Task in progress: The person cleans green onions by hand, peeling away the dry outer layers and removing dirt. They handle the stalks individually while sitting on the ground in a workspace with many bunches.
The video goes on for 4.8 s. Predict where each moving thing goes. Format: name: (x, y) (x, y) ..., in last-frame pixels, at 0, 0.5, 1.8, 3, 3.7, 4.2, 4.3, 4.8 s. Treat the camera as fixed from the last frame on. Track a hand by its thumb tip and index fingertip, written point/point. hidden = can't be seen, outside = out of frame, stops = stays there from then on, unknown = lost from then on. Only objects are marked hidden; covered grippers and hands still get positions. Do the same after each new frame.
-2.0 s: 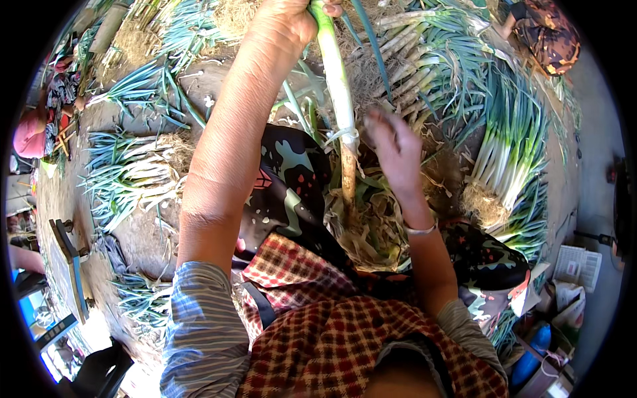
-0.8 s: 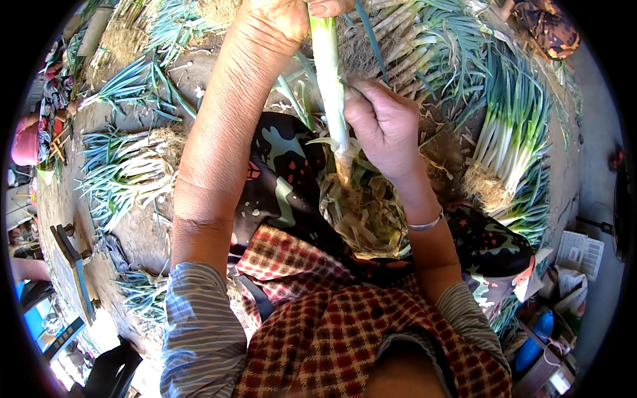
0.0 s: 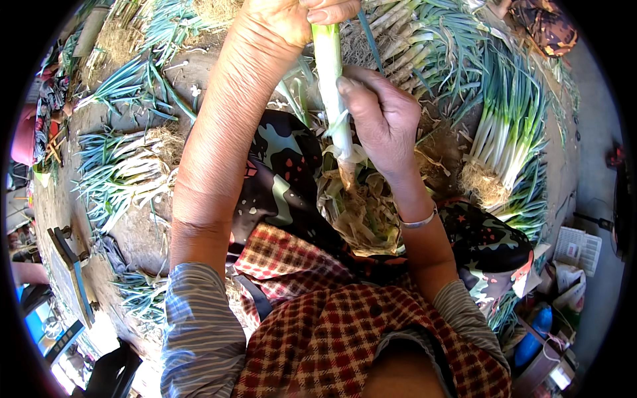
green onion with thick white stalk: (330, 76) (340, 88) (364, 82) (334, 62) (355, 64) (343, 60) (341, 62) (331, 68)
right hand: (342, 85)/(337, 73) (348, 79)/(331, 91) (366, 79)/(376, 65) (385, 146)/(396, 157) (381, 80)/(380, 70) (460, 110)/(451, 149) (450, 145)/(449, 185) (474, 137)/(455, 144)

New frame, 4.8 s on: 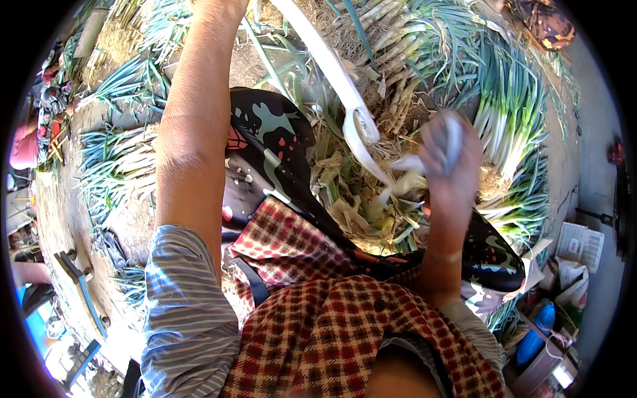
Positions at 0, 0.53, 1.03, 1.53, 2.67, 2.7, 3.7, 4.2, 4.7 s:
green onion with thick white stalk: (318, 52) (310, 59) (326, 65) (334, 69) (344, 73) (347, 72) (348, 85) (354, 83) (354, 86)
right hand: (463, 115)/(445, 121) (363, 180)/(360, 169) (425, 267)/(421, 256) (378, 169)/(398, 142) (363, 182)/(385, 173) (370, 155)/(393, 150) (383, 129)/(355, 148) (397, 128)/(381, 122) (389, 128)/(385, 125)

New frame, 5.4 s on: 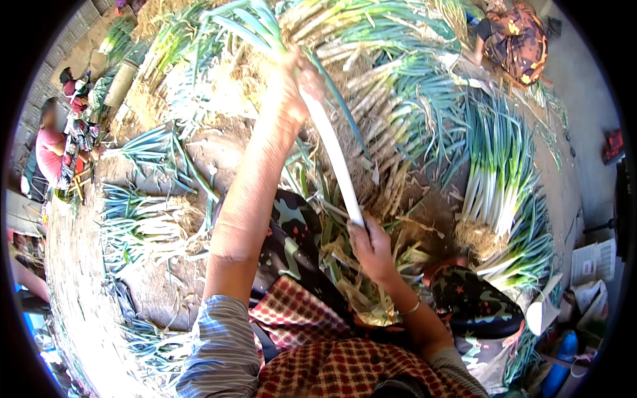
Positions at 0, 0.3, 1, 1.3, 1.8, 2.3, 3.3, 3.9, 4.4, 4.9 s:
green onion with thick white stalk: (320, 119) (358, 121) (522, 200) hidden hidden hidden hidden hidden hidden hidden
green onion with long white stalk: hidden hidden hidden (450, 157) (429, 151) (416, 193) (373, 117) (437, 153) (386, 163) (356, 157)
left hand: (297, 46)/(303, 58) (370, 68)/(368, 79) (416, 146)/(414, 146) (408, 136)/(404, 136) (389, 121)/(386, 124) (392, 121)/(389, 124) (379, 68)/(369, 89) (440, 232)/(430, 227) (379, 88)/(377, 87) (336, 60)/(343, 67)
right hand: (351, 227)/(350, 220) (366, 226)/(363, 228) (505, 228)/(505, 231) (453, 188)/(455, 188) (409, 193)/(417, 197) (368, 251)/(364, 254) (398, 215)/(381, 237) (401, 197)/(394, 200) (373, 203)/(368, 194) (379, 201)/(378, 200)

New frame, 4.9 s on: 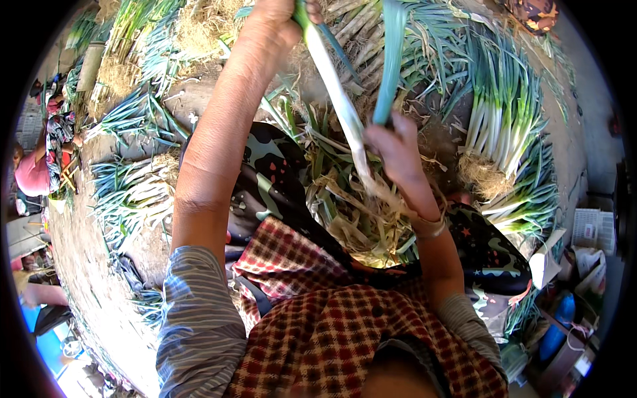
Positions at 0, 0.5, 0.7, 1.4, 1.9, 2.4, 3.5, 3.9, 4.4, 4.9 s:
green onion with long white stalk: (331, 80) (310, 82) (305, 86) (299, 84) (312, 76) (323, 90) (325, 72) (326, 75) stops
right hand: (362, 128)/(362, 126) (373, 146)/(374, 132) (325, 156)/(325, 118) (352, 171)/(350, 170) (379, 177)/(389, 161) (339, 131)/(334, 121) (331, 109)/(341, 97) (331, 113)/(344, 108) stops

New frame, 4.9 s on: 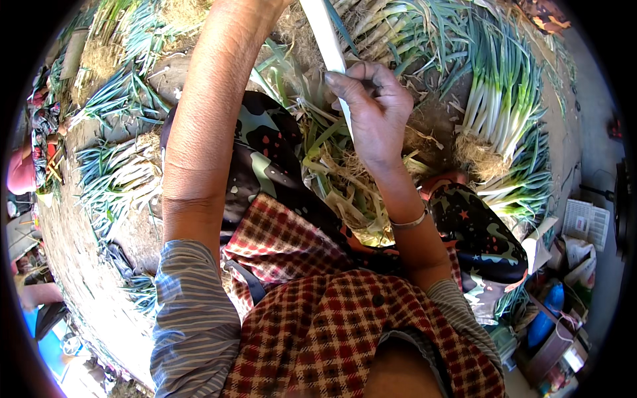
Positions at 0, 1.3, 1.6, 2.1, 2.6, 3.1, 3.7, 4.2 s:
green onion with long white stalk: (328, 45) (315, 49) (318, 64) (319, 68) (321, 71) (312, 80) (332, 68) (317, 33)
right hand: (332, 81)/(344, 77) (334, 141)/(344, 134) (426, 128)/(417, 124) (353, 122)/(355, 115) (346, 134)/(357, 131) (350, 124)/(338, 134) (372, 97)/(359, 110) (379, 99)/(365, 105)

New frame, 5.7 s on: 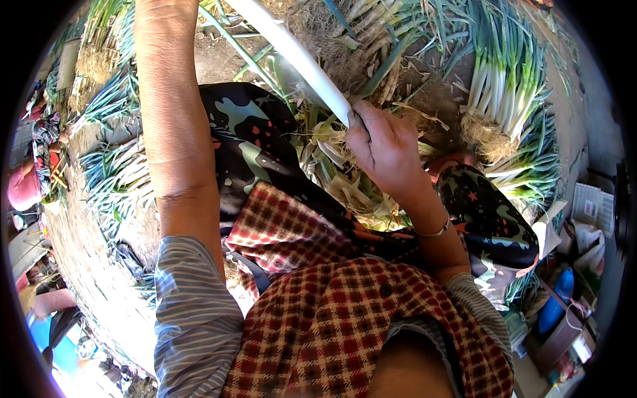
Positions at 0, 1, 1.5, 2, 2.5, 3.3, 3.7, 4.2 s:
green onion with long white stalk: (289, 48) outside outside (543, 56) (516, 83) hidden hidden hidden
green onion with dry outer skin: hidden hidden hidden hidden hidden (435, 70) (471, 84) (371, 19)
right hand: (347, 123)/(356, 115) (379, 109)/(382, 110) (384, 124)/(384, 116) (527, 90)/(518, 89) (500, 104)/(503, 108) (423, 116)/(417, 123) (434, 125)/(421, 122) (336, 171)/(346, 158)

